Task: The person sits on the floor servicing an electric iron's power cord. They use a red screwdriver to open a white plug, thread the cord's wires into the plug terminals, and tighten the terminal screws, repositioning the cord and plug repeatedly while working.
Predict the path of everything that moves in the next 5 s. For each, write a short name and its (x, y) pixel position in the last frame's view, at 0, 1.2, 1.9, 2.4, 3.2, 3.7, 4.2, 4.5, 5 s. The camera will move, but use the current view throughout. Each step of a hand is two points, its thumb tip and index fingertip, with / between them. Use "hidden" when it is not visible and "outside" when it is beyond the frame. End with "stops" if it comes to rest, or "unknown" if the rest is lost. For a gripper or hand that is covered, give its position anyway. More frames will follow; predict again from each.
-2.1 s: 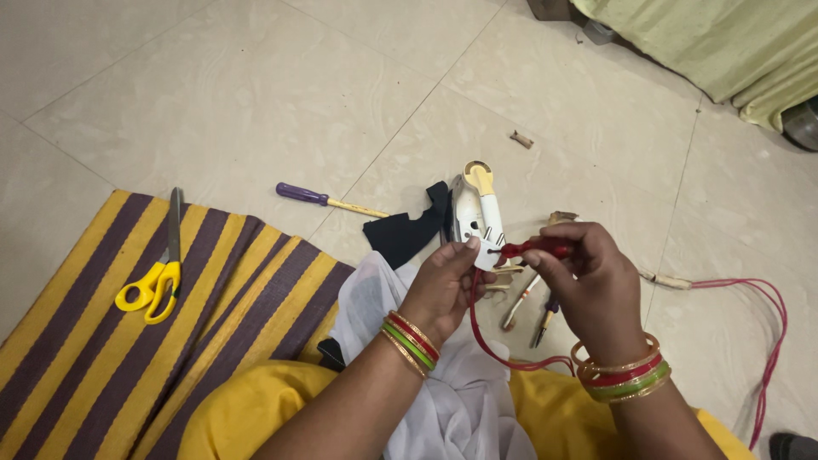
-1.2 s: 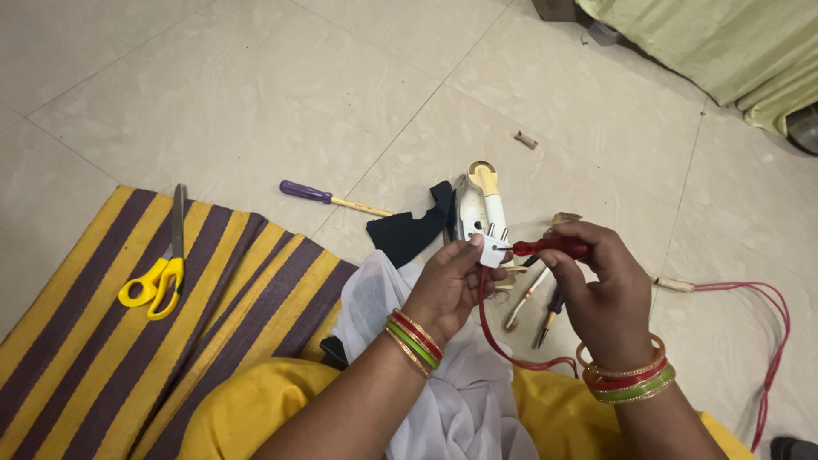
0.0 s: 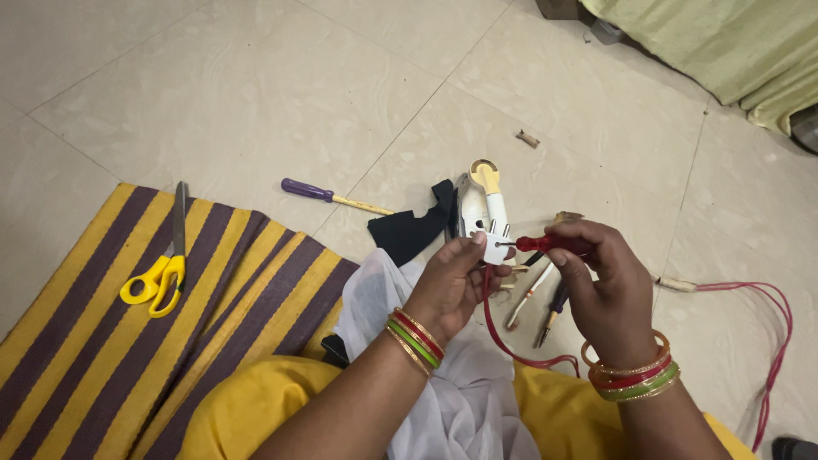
right hand: (557, 254)/(565, 232) (538, 263)/(546, 233) (541, 258)/(534, 248) (538, 260)/(548, 248) (534, 261)/(534, 242) (544, 255)/(555, 236) (542, 266)/(549, 236) (550, 256)/(560, 231) (544, 261)/(557, 231)

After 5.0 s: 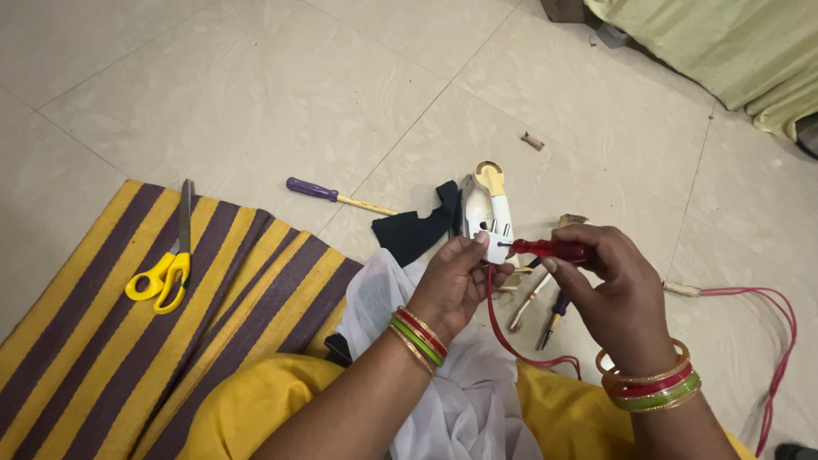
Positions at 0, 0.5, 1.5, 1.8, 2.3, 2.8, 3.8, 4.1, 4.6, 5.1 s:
white two-pin plug with red cord: (497, 248) (497, 248) (502, 246) (503, 246) (502, 242) (511, 252) (514, 258) (518, 255) (521, 252) (527, 258)
red screwdriver: (544, 249) (543, 251) (571, 236) (567, 228) (572, 242) (539, 266) (546, 254) (549, 254) (552, 249) (559, 268)
left hand: (482, 235)/(488, 244) (482, 234)/(488, 246) (483, 235)/(498, 237) (487, 235)/(498, 237) (486, 234)/(492, 233) (498, 242)/(494, 235) (494, 238)/(501, 246) (491, 238)/(502, 244) (501, 245)/(506, 227) (510, 247)/(519, 234)
right hand: (548, 263)/(561, 234) (546, 270)/(547, 239) (601, 236)/(599, 227) (590, 244)/(598, 234) (556, 259)/(560, 227) (527, 277)/(534, 261) (534, 272)/(529, 259) (537, 269)/(536, 252) (536, 270)/(541, 245) (527, 281)/(533, 244)

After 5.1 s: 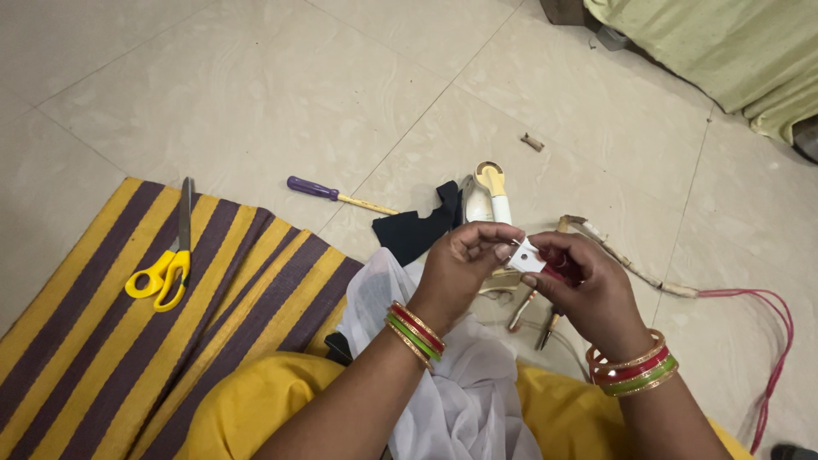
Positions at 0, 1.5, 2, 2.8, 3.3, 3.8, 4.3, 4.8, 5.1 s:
white two-pin plug with red cord: (527, 258) (527, 258) (527, 251) (521, 250) (518, 244) (522, 245) (503, 237) stops
red screwdriver: (559, 268) (551, 259) (558, 260) (547, 257) (543, 253) (547, 256) (561, 246) (549, 250) (544, 262)
left hand: (510, 247)/(519, 235) (517, 272)/(527, 244) (521, 264)/(527, 232) (509, 246)/(523, 228) (512, 255)/(521, 219) (520, 264)/(529, 226) (487, 238)/(498, 213) (478, 236)/(492, 219) (479, 237)/(493, 218)
right hand: (527, 281)/(533, 244) (524, 271)/(547, 254) (525, 272)/(546, 251) (527, 270)/(533, 255) (525, 268)/(528, 251) (531, 266)/(528, 245) (553, 252)/(541, 236) (535, 266)/(534, 251) (525, 274)/(531, 261)

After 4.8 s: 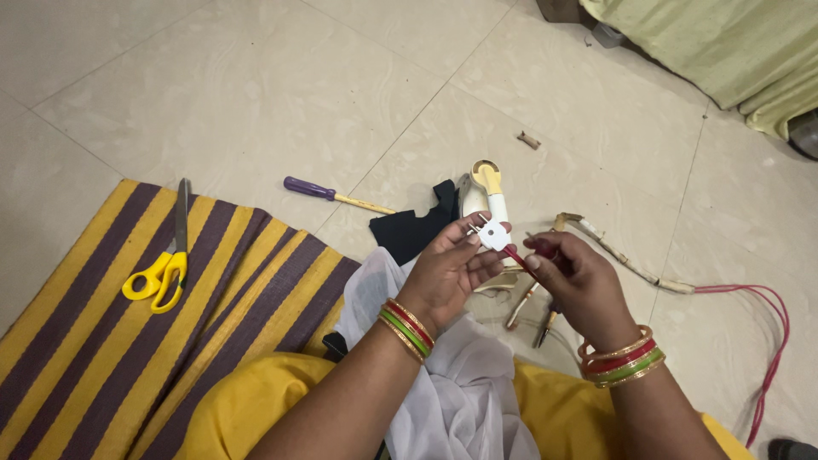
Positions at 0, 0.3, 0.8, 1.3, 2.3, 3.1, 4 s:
white two-pin plug with red cord: (493, 235) (496, 235) (499, 236) (505, 241) (501, 238) (503, 251) (518, 245)
red screwdriver: (546, 248) (541, 260) (545, 244) (549, 246) (623, 254) (560, 299) (575, 232)
left hand: (475, 235)/(489, 217) (476, 236)/(489, 216) (481, 239)/(493, 214) (492, 242)/(501, 222) (482, 239)/(485, 223) (483, 249)/(493, 238) (501, 242)/(512, 229)
right hand: (532, 264)/(531, 249) (522, 272)/(528, 259) (532, 259)/(533, 240) (541, 257)/(555, 236) (617, 246)/(633, 243) (550, 291)/(548, 289) (591, 235)/(591, 215)

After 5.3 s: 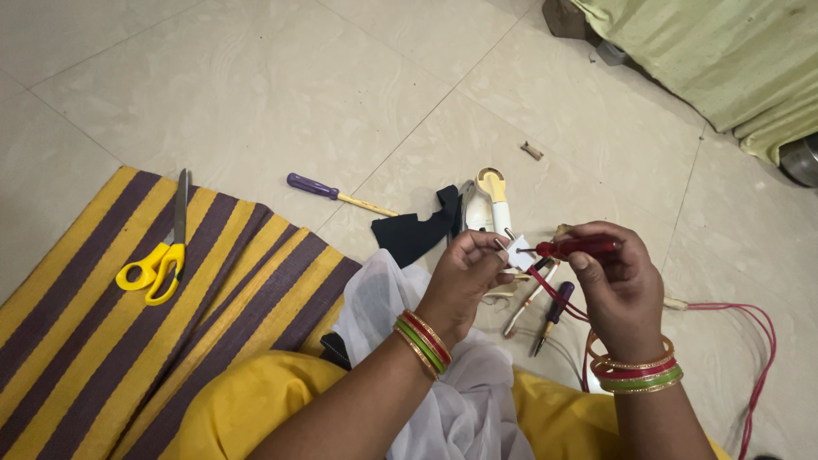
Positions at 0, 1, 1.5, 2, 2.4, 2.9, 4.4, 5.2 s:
white two-pin plug with red cord: (520, 253) (508, 252) (504, 249) (506, 247) (502, 249) (503, 244) (501, 248) (509, 246)
red screwdriver: (569, 248) (558, 259) (548, 261) (549, 260) (545, 262) (544, 257) (639, 210) (559, 244)
right hand: (575, 254)/(582, 230) (550, 257)/(568, 254) (547, 273)/(554, 245) (558, 248)/(558, 245) (547, 282)/(549, 262) (555, 254)/(562, 244) (646, 232)/(634, 207) (560, 257)/(567, 232)

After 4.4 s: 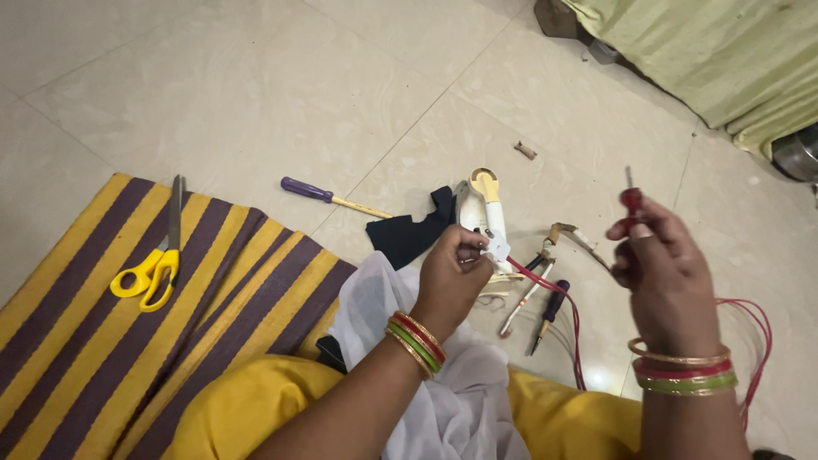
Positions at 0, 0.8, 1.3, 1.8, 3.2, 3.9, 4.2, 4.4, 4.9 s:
white two-pin plug with red cord: (497, 248) (505, 245) (503, 246) (503, 246) (509, 248) (518, 254) (516, 255) (512, 257) (506, 253)
red screwdriver: (633, 207) (554, 242) (548, 252) (544, 253) (573, 241) (538, 249) (533, 252) (532, 255) (546, 252)
right hand: (640, 229)/(628, 204) (555, 255)/(561, 231) (550, 265)/(552, 237) (548, 267)/(547, 239) (576, 244)/(597, 236) (516, 277)/(531, 243) (515, 274)/(526, 246) (512, 275)/(524, 248) (540, 265)/(549, 240)

